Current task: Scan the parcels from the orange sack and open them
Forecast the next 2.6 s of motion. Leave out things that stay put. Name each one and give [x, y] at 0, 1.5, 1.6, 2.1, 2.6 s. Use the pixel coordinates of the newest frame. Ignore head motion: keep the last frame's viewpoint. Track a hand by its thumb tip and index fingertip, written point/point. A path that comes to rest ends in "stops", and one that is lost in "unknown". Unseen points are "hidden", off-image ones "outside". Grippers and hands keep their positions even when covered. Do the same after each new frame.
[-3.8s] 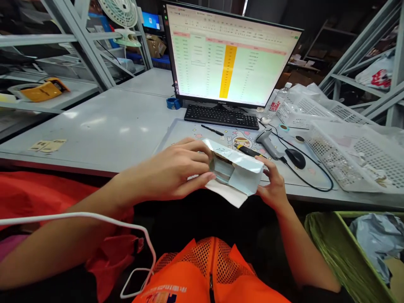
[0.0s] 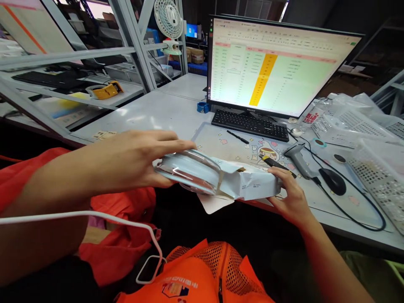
torn light blue carton: [245, 183] [256, 178] [254, 181] [250, 187] [265, 183]
clear pouch with blue trim: [188, 172] [232, 167] [228, 173] [238, 174] [262, 177]
left hand: [179, 173]/[192, 148] [210, 166]/[225, 148] [206, 167]/[223, 154] [230, 203]/[235, 159] [255, 195]/[267, 158]
right hand: [269, 192]/[268, 171] [256, 194]/[265, 177] [254, 194]/[265, 176] [245, 197]/[256, 178] [253, 191]/[259, 174]

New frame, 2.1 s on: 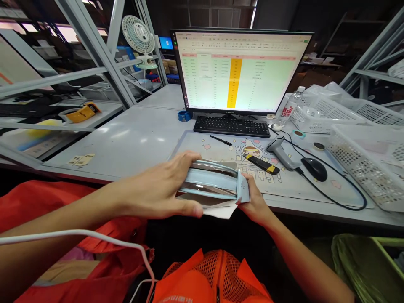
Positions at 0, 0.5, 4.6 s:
torn light blue carton: [232, 189] [244, 183] hidden
clear pouch with blue trim: [210, 181] [240, 178] hidden
left hand: [203, 212]/[205, 166] [232, 198]/[239, 159] [127, 192]/[26, 170]
right hand: [228, 200]/[238, 179] [236, 193]/[241, 174] [267, 168]/[271, 160]

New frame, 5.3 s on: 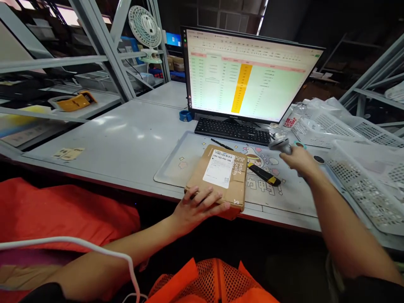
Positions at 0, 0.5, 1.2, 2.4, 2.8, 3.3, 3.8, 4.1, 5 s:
brown cardboard beauty parcel: [218, 179] [201, 174] [187, 159] [187, 161] [187, 161] [184, 160] [186, 158] [192, 158] [193, 160]
grey barcode scanner: [282, 147] [271, 138] [272, 135] [284, 165] stops
black and yellow utility knife: [264, 174] [264, 174] [264, 174] [264, 174] [264, 174] [264, 174] [264, 174] [254, 166] [248, 180]
left hand: [208, 203]/[226, 204] [192, 194]/[182, 173] [176, 174]/[167, 155] [174, 174]/[162, 149] [173, 173]/[164, 151] [174, 174]/[163, 155] [177, 176]/[170, 156] [180, 171]/[176, 152] [181, 169]/[174, 150]
right hand: [277, 155]/[283, 157] [268, 149]/[275, 152] [264, 144]/[267, 139] [305, 182]/[308, 172] [302, 182]/[307, 173] [312, 185]/[311, 157] unknown

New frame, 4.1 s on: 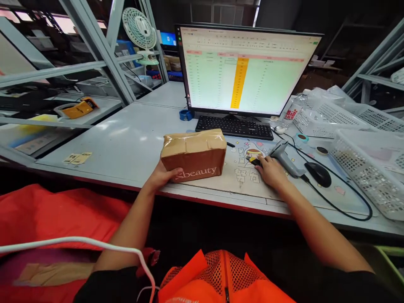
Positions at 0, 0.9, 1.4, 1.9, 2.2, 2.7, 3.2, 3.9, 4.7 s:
brown cardboard beauty parcel: [194, 156] [195, 157] [184, 132] [201, 153] [199, 154] [198, 154] [207, 159] [204, 161] [207, 164]
black and yellow utility knife: [256, 161] [249, 174] [257, 166] [233, 146] [227, 146] [227, 154] [254, 151] [248, 157] [264, 170]
left hand: [183, 169]/[178, 151] [184, 167]/[176, 149] [180, 159]/[146, 108] [209, 164]/[209, 133] [209, 163]/[208, 132] [210, 163]/[210, 134] [204, 178]/[189, 131] [191, 173]/[180, 132] [213, 162]/[208, 143]
right hand: [257, 164]/[258, 156] [228, 153]/[235, 162] [245, 157]/[249, 154] [237, 154]/[229, 130] [233, 158]/[225, 133] [236, 175]/[228, 148] [255, 158]/[239, 140] [250, 157]/[237, 151] [234, 138]/[227, 137]

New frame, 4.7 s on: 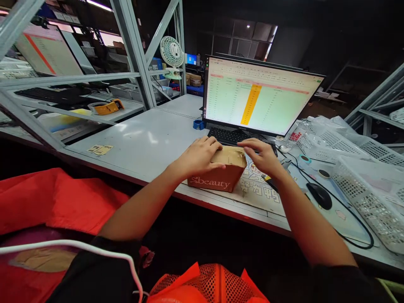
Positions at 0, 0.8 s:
left hand: [224, 168]/[221, 151] [219, 168]/[223, 160]
right hand: [245, 149]/[238, 148] [224, 150]/[229, 156]

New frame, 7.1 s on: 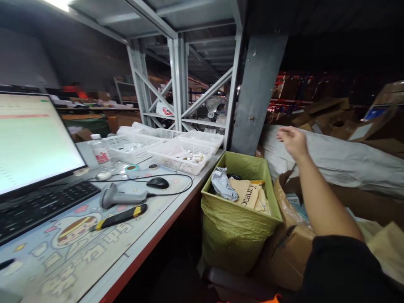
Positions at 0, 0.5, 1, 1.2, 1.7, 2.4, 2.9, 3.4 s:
grey barcode scanner: [121, 196] [121, 196] [121, 196] [119, 203] [116, 197] [81, 217] [111, 196] [123, 199]

